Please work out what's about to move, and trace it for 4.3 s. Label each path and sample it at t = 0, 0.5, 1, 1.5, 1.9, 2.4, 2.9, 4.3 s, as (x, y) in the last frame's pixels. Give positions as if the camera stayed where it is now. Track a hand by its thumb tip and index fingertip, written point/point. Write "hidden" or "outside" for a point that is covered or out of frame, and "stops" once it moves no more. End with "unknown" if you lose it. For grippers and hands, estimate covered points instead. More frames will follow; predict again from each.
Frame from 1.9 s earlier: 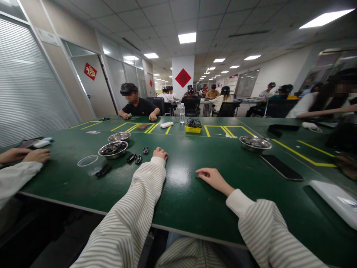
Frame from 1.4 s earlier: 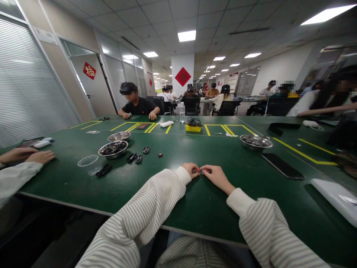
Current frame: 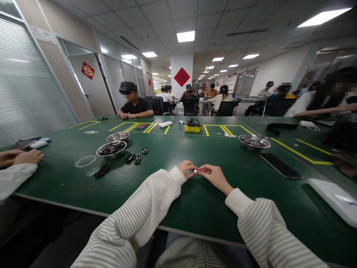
small dark red and silver component: (194, 170) (194, 170) (191, 170) hidden hidden hidden (160, 155) (160, 155)
left hand: (197, 173)/(198, 170) (198, 173)/(199, 169) (195, 172)/(197, 166) (173, 158)/(173, 156) (163, 155)/(163, 153) (168, 157)/(169, 155) (196, 176)/(198, 172) (197, 173)/(198, 170)

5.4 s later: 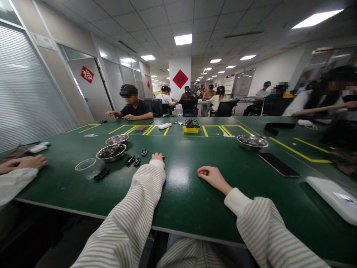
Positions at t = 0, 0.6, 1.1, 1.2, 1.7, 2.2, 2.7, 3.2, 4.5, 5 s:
small dark red and silver component: (163, 157) (190, 172) (193, 171) (194, 172) (193, 172) hidden hidden hidden (158, 156) (158, 156)
left hand: (163, 158)/(162, 158) (192, 176)/(192, 172) (196, 174)/(197, 170) (196, 175)/(197, 170) (197, 175)/(196, 171) (190, 168)/(191, 167) (162, 157)/(163, 156) (163, 157)/(164, 155) (197, 175)/(201, 172) (179, 162)/(180, 155)

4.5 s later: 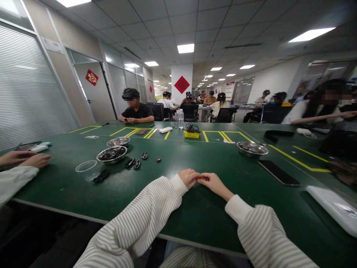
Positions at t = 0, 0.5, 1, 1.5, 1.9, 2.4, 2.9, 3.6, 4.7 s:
small dark red and silver component: (159, 160) (159, 160) (174, 167) (193, 176) (193, 175) (192, 178) hidden hidden (157, 160)
left hand: (197, 181)/(201, 177) (179, 166)/(180, 159) (174, 167)/(174, 165) (194, 179)/(196, 176) (194, 178)/(196, 176) (195, 181)/(197, 177) (163, 161)/(164, 159) (164, 162)/(166, 160) (198, 180)/(200, 177)

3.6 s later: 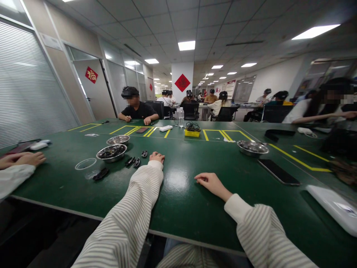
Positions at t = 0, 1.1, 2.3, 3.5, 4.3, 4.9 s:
small dark red and silver component: hidden (157, 158) (194, 177) (195, 172) (195, 173) hidden
left hand: (164, 160)/(166, 158) (198, 179)/(199, 176) (192, 179)/(196, 174) (195, 176)/(197, 172) (196, 176)/(198, 172) (190, 171)/(193, 169)

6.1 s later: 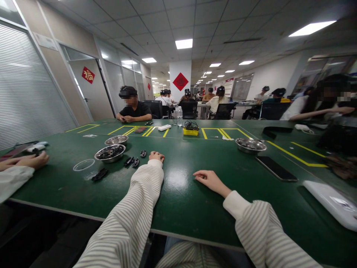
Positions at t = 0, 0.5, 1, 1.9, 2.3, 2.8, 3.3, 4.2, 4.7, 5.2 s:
small dark red and silver component: hidden (156, 158) (167, 163) (192, 174) (192, 173) (192, 173) hidden hidden (161, 159) hidden
small orange plastic piece: hidden (197, 176) (198, 178) (197, 175) (197, 175) (196, 174) (182, 167) (165, 158) (179, 167) (198, 180)
left hand: (164, 159)/(164, 158) (198, 179)/(200, 175) (159, 158)/(159, 158) (194, 177)/(195, 174) (195, 176)/(196, 173) (195, 175)/(195, 172) (190, 172)/(191, 169) (163, 159)/(163, 156) (185, 171)/(186, 170) (166, 161)/(168, 155)
right hand: (198, 178)/(193, 176) (203, 172)/(198, 171) (199, 179)/(197, 178) (198, 176)/(197, 175) (198, 176)/(197, 175) (198, 176)/(197, 175) (198, 178)/(193, 173) (199, 178)/(194, 170) (200, 177)/(194, 171) (200, 182)/(196, 180)

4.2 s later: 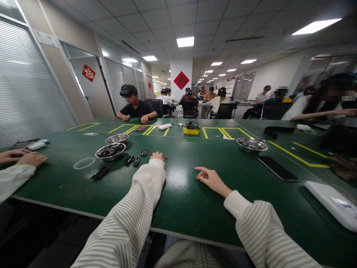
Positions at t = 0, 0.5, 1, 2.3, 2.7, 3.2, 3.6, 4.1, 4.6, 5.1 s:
small dark red and silver component: hidden (161, 158) hidden (194, 175) (194, 175) hidden hidden hidden (160, 160) hidden
small orange plastic piece: (166, 157) (179, 166) (198, 179) (198, 175) (198, 176) (198, 175) (180, 165) (164, 157) (182, 169) (204, 184)
left hand: (163, 158)/(163, 155) (186, 170)/(186, 169) (166, 160)/(169, 154) (194, 178)/(197, 173) (196, 178)/(197, 175) (194, 175)/(196, 173) (164, 159)/(165, 157) (164, 160)/(162, 154) (191, 177)/(193, 174) (162, 160)/(161, 157)
right hand: (199, 177)/(194, 170) (200, 176)/(195, 170) (200, 182)/(196, 180) (199, 177)/(197, 177) (198, 177)/(197, 177) (199, 175)/(198, 176) (200, 177)/(198, 178) (199, 178)/(197, 179) (201, 176)/(198, 176) (210, 181)/(200, 177)

